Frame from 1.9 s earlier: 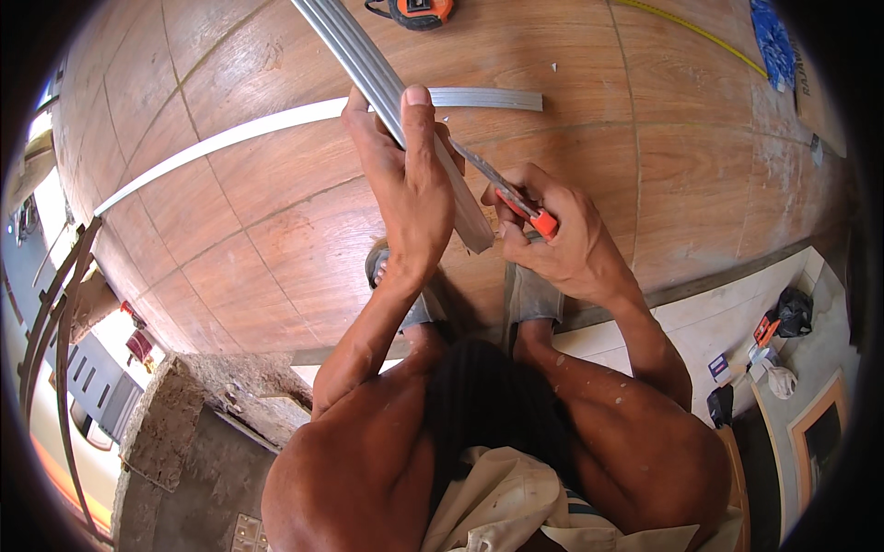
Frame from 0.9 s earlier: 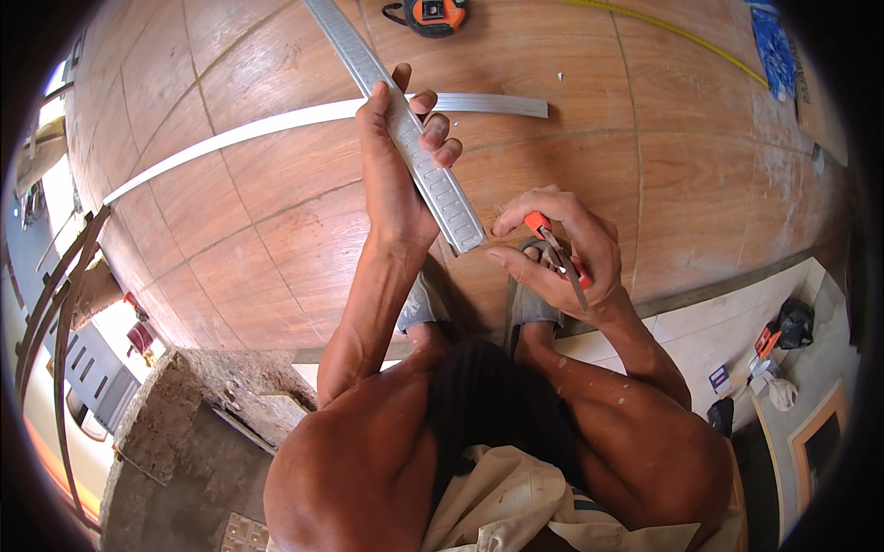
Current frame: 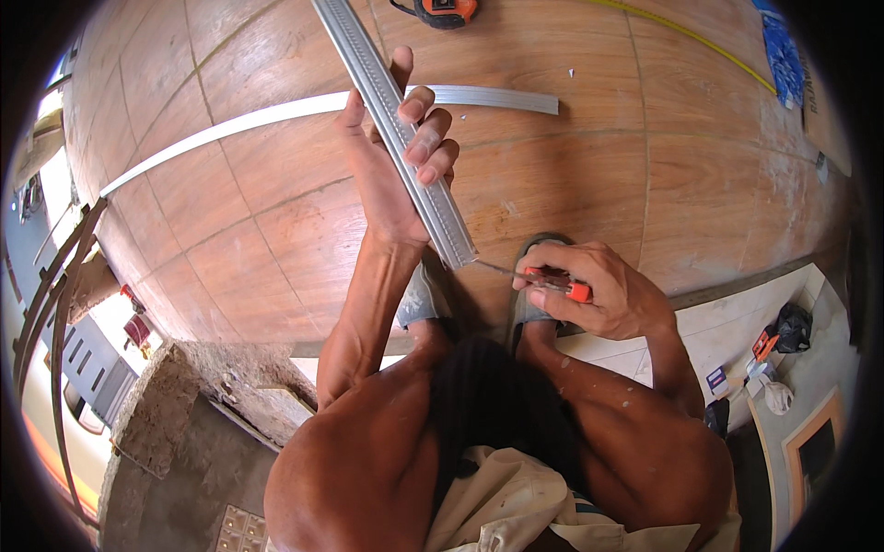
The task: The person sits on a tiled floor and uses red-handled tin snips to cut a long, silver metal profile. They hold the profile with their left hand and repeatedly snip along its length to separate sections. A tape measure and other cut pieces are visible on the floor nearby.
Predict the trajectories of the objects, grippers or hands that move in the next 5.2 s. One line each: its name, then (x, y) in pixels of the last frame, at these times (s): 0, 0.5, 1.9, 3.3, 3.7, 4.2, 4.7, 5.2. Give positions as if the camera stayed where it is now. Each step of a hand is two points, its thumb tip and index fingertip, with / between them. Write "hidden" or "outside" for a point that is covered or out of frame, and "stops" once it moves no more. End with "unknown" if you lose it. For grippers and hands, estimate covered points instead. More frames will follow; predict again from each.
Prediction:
short silver metal profile: (378, 99) (241, 160) (227, 191) (229, 183) (253, 149) (379, 85) (404, 93) (418, 84)
red-handled tin snips: (546, 280) (541, 261) (536, 251) (538, 252) (576, 220) (595, 269) (589, 283) (609, 276)
left hand: (345, 90)/(400, 55) (253, 150)/(281, 101) (242, 178)/(267, 132) (243, 171)/(275, 130) (248, 136)/(278, 99) (369, 82)/(426, 64) (391, 82)/(447, 67) (402, 75)/(448, 82)
right hand: (541, 291)/(535, 277) (534, 278)/(535, 270) (520, 262)/(529, 268) (521, 262)/(531, 274) (557, 221)/(550, 214) (509, 272)/(543, 217) (515, 266)/(541, 233) (528, 255)/(559, 220)

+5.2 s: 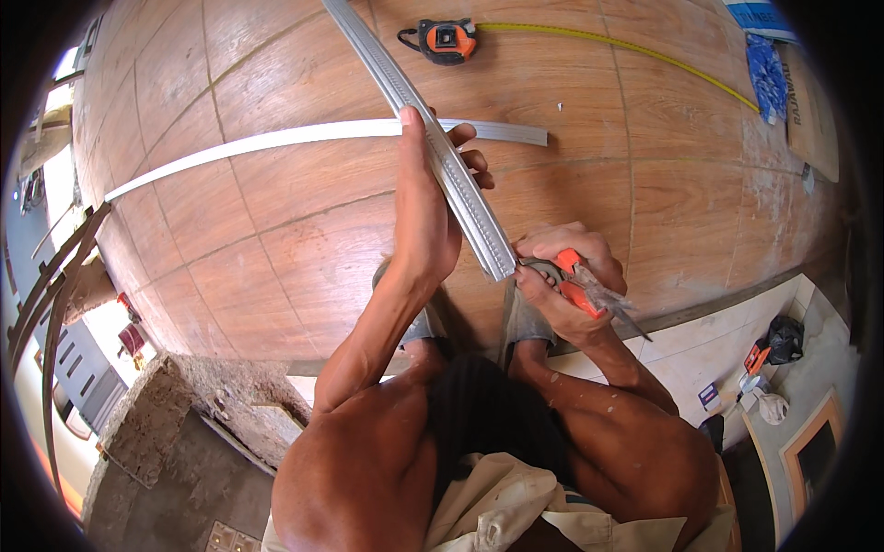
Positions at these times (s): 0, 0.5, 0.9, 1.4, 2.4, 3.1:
short silver metal profile: (420, 119) (440, 110) (434, 114) (450, 98) (460, 102) (489, 78)
red-handled tin snips: (587, 287) (622, 267) (618, 265) (642, 248) (624, 234) (607, 228)
left hand: (407, 111)/(446, 117) (519, 277)/(465, 213) (478, 219)/(467, 177) (491, 162)/(521, 156) (510, 165)/(542, 160) (547, 129)/(574, 141)
right hand: (514, 271)/(541, 238) (542, 241)/(573, 216) (545, 241)/(570, 218) (565, 241)/(601, 206) (586, 227)/(601, 196) (580, 218)/(584, 202)

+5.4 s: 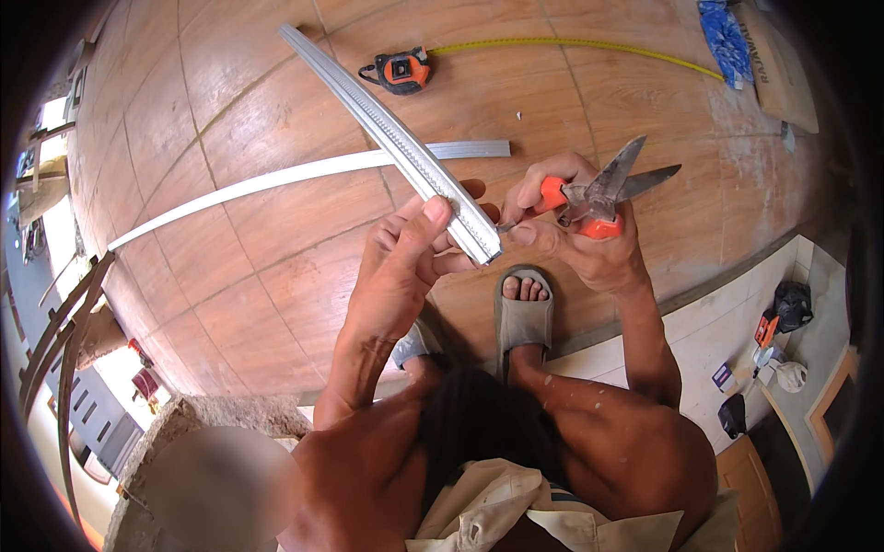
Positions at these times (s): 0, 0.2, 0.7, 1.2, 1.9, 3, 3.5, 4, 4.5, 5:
short silver metal profile: (387, 131) (393, 137) (392, 131) (400, 124) (415, 104) (312, 207) (299, 205) (314, 199) stops
red-handled tin snips: (594, 201) (580, 186) (608, 224) (599, 219) (612, 186) (561, 249) (559, 251) (555, 253) stops
left hand: (437, 197)/(471, 194) (449, 209)/(480, 202) (438, 200)/(444, 183) (481, 234)/(439, 199) (480, 197)/(464, 151) (454, 213)/(407, 156) (446, 211)/(401, 158) stops
right hand: (515, 233)/(521, 213) (519, 245)/(518, 209) (536, 238)/(558, 199) (521, 216)/(537, 189) (556, 198)/(568, 169) (539, 254)/(549, 263) (535, 257)/(542, 267) stops

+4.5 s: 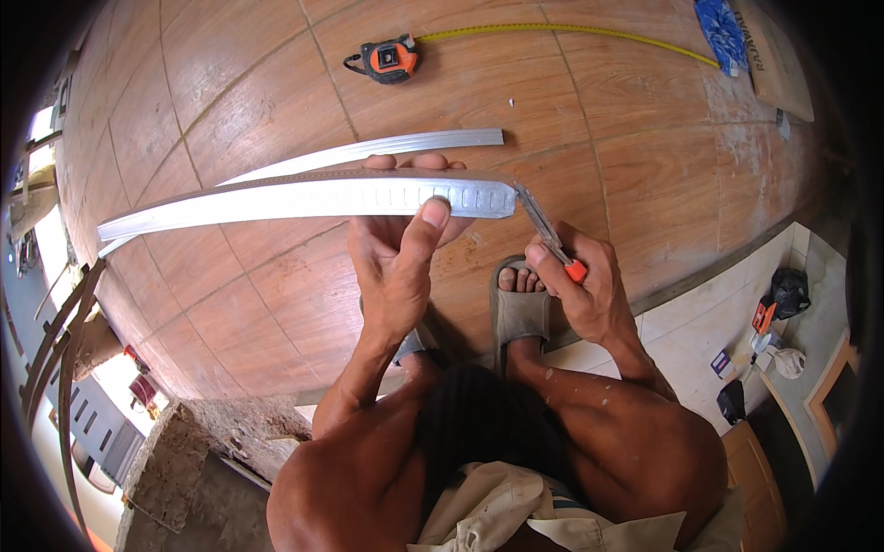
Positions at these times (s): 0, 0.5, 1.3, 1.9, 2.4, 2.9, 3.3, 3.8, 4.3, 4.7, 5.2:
short silver metal profile: (297, 197) (298, 196) (300, 195) (298, 194) (299, 195) (300, 196) (273, 172) (576, 148) (515, 218) (488, 136) (427, 180)
red-handled tin snips: (554, 243) (549, 247) (548, 243) (547, 243) (552, 241) (547, 241) (579, 211) (691, 158) (598, 198) (626, 208) (600, 228)
right hand: (531, 250)/(541, 261) (527, 252)/(537, 261) (526, 248)/(537, 263) (527, 247)/(538, 259) (529, 248)/(542, 262) (527, 245)/(538, 257) (556, 216)/(546, 225) (641, 130)/(665, 123) (597, 205)/(602, 179) (593, 223)/(611, 194) (558, 257)/(574, 227)

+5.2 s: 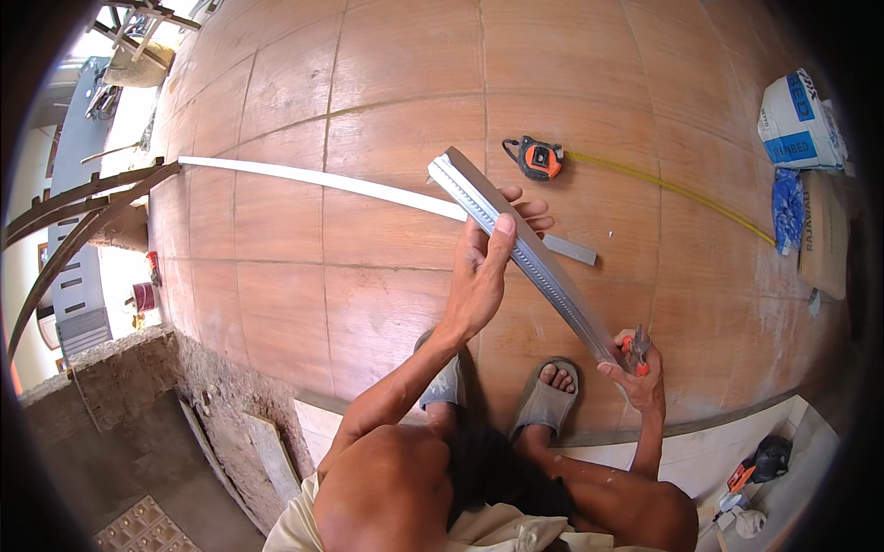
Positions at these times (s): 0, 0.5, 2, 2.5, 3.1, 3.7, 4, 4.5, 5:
short silver metal profile: (541, 270) (466, 132) (525, 346) (529, 345) (498, 321) (518, 329) (525, 323) (519, 316) (497, 315)
red-handled tin snips: (639, 353) (708, 335) (670, 332) (656, 353) (649, 354) (642, 359) (611, 349) (670, 355) (612, 352)
left hand: (503, 212)/(515, 192) (619, 62)/(606, 62) (583, 329)/(577, 318) (579, 331)/(565, 303) (542, 363)/(536, 304) (547, 362)/(536, 301) (550, 343)/(536, 304) (555, 320)/(546, 282) (523, 319)/(521, 291)
right hand: (601, 365)/(620, 347) (677, 307)/(689, 301) (631, 297)/(658, 293) (624, 291)/(657, 295) (626, 332)/(647, 328) (614, 343)/(631, 332) (599, 338)/(615, 332) (648, 344)/(660, 347) (615, 356)/(631, 344)

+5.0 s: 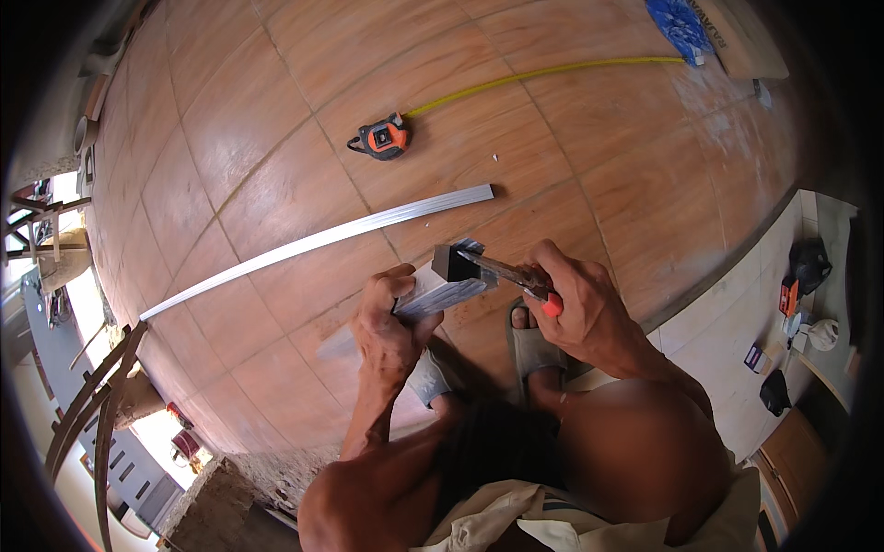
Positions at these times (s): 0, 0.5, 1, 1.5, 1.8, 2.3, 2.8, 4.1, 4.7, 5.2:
short silver metal profile: (396, 312) (408, 288) (421, 280) (424, 279) (423, 271) (433, 280) (447, 283) (404, 315) (407, 328) (412, 336)
red-handled tin snips: (529, 283) (528, 258) (571, 208) (534, 245) (554, 230) (574, 240) (549, 261) (571, 261) (536, 279) (534, 278)
left hand: (432, 297)/(399, 280) (442, 272)/(390, 248) (448, 270)/(405, 238) (449, 271)/(404, 236) (447, 264)/(413, 231) (459, 284)/(416, 238) (477, 276)/(446, 240) (461, 314)/(433, 269) (469, 361)/(443, 298) (471, 374)/(455, 310)
right hand: (538, 284)/(544, 265) (545, 267)/(553, 242) (561, 223)/(577, 210) (540, 256)/(552, 243) (546, 236)/(562, 238) (559, 261)/(571, 238) (518, 242)/(525, 203) (541, 267)/(548, 261) (512, 320)/(496, 300) (522, 330)/(502, 324)

